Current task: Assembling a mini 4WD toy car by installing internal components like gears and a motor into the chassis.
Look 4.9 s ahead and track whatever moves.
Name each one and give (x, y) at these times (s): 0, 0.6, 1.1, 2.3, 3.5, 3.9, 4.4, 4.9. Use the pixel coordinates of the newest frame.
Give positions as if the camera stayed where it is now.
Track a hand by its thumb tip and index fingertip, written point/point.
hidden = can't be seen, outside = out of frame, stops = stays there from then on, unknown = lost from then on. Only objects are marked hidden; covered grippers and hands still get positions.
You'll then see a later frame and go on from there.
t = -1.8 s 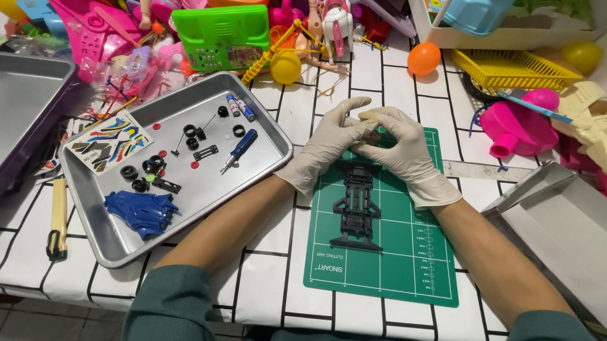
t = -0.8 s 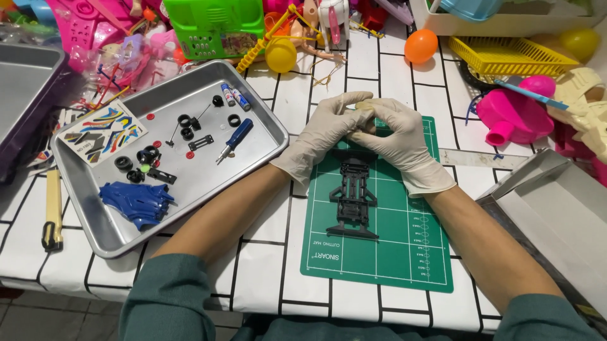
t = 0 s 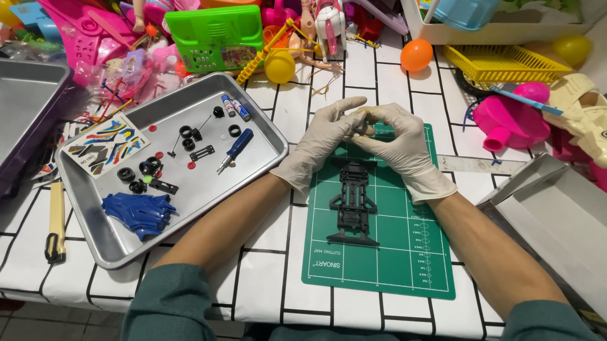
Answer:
small silver motor with blue end cap: (368, 130) (367, 111) (399, 192) (410, 210) hidden hidden (410, 204) hidden
left hand: (372, 114)/(370, 98) (361, 100)/(364, 92) (345, 103)/(357, 88) (149, 162)/(150, 159) (362, 181)/(371, 170) (382, 193)/(396, 169) (371, 201)/(377, 175) (369, 195)/(373, 190)
right hand: (350, 138)/(361, 113) (355, 126)/(367, 94) (401, 211)/(391, 178) (415, 232)/(397, 199) (391, 182)/(383, 177) (383, 200)/(386, 188) (393, 185)/(396, 181) (386, 195)/(391, 176)

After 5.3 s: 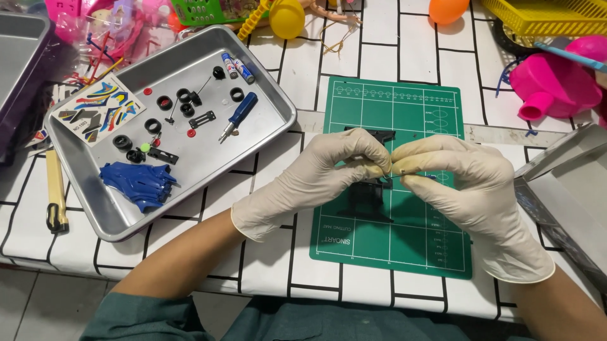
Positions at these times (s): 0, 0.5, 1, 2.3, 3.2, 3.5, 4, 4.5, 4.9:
black plastic toy car chassis: (367, 187) (367, 174) (362, 175) (362, 173) (367, 172) stops
small metal contact piece: (391, 174) hidden hidden hidden (366, 190) stops
left hand: (380, 172)/(386, 166) (348, 220)/(369, 128) (349, 235)/(365, 166) (356, 222)/(357, 175) (359, 226)/(361, 167) stops
right hand: (402, 179)/(402, 168) (378, 189)/(378, 188) (372, 190)/(377, 190) (381, 184)/(375, 183) (380, 190)/(368, 175) (383, 190)/(370, 177) (382, 193)/(370, 180) (387, 193)/(372, 181) (390, 186)/(372, 176)

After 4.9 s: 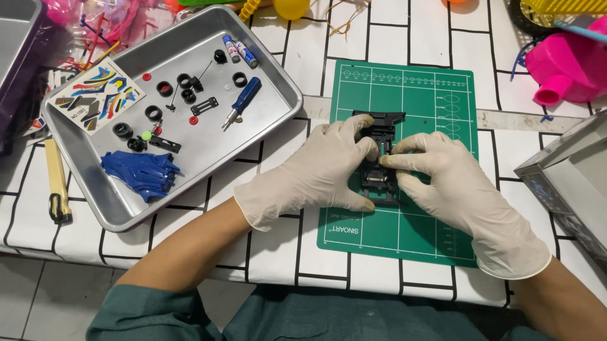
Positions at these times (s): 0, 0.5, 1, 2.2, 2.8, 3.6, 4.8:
left hand: (370, 214)/(370, 157) (375, 215)/(373, 149) (148, 49)/(156, 43) (141, 124)/(154, 103) (364, 120)/(376, 108) (402, 148)/(410, 136) (395, 138)/(413, 128)
right hand: (401, 174)/(382, 164) (408, 168)/(387, 155) (457, 121)/(456, 102) (471, 118)/(468, 105) (444, 139)/(438, 120) (406, 148)/(409, 137) (409, 152)/(412, 122)

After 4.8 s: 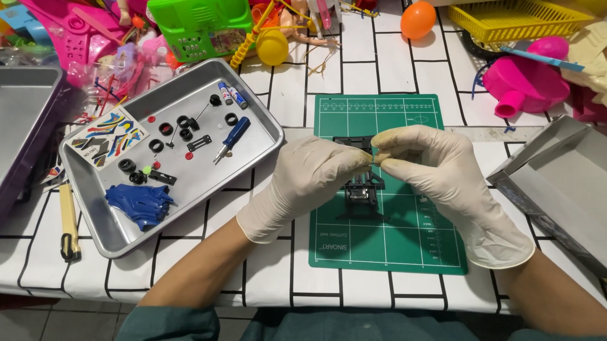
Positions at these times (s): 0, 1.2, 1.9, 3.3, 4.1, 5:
left hand: (358, 154)/(370, 144) (337, 170)/(340, 139) (343, 173)/(348, 149) (343, 170)/(350, 148) (345, 171)/(351, 152) (344, 173)/(352, 154)
right hand: (375, 165)/(373, 140) (359, 150)/(351, 149) (362, 153)/(352, 152) (380, 138)/(371, 136) (381, 148)/(370, 145) (366, 156)/(363, 151)

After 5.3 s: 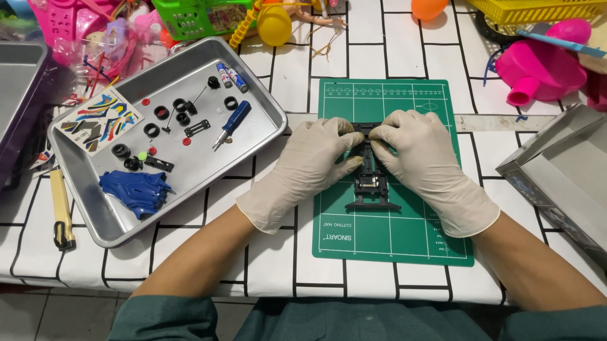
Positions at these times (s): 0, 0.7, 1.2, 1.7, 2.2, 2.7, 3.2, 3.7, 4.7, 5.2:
small thin metal clip: hidden hidden hidden hidden hidden hidden hidden hidden (228, 136) (390, 156)
left hand: (358, 161)/(362, 140) (359, 161)/(360, 139) (358, 162)/(364, 134) (341, 127)/(337, 129) (328, 117)/(300, 138) (325, 118)/(298, 139) (218, 114)/(218, 118) (147, 160)/(152, 154) (226, 150)/(231, 125) (376, 161)/(382, 131)
right hand: (376, 141)/(376, 138) (376, 140)/(377, 138) (381, 135)/(381, 131) (428, 115)/(420, 107) (441, 112)/(436, 99) (442, 113)/(439, 99) (449, 112)/(443, 98) (448, 111)/(441, 94) (440, 109)/(438, 99) (399, 165)/(396, 143)

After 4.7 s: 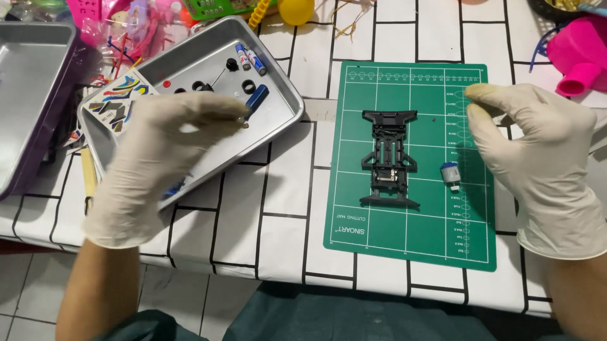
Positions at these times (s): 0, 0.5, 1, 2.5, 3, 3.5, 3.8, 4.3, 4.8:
small thin metal clip: (244, 121) (412, 149) (405, 154) (404, 162) (405, 158) (408, 157) (408, 156) (402, 143) hidden
left hand: (242, 136)/(247, 110) (397, 153)/(405, 122) (396, 160)/(402, 132) (401, 168)/(399, 150) (402, 170)/(396, 144) (400, 159)/(398, 143) (399, 157)/(399, 143) (387, 140)/(393, 127) (365, 213)/(379, 145)
right hand: (475, 98)/(472, 87) (421, 159)/(420, 135) (408, 161)/(414, 148) (406, 167)/(414, 155) (412, 158)/(416, 150) (418, 152)/(415, 149) (417, 155)/(416, 152) (414, 153)/(408, 150) (390, 170)/(389, 166)

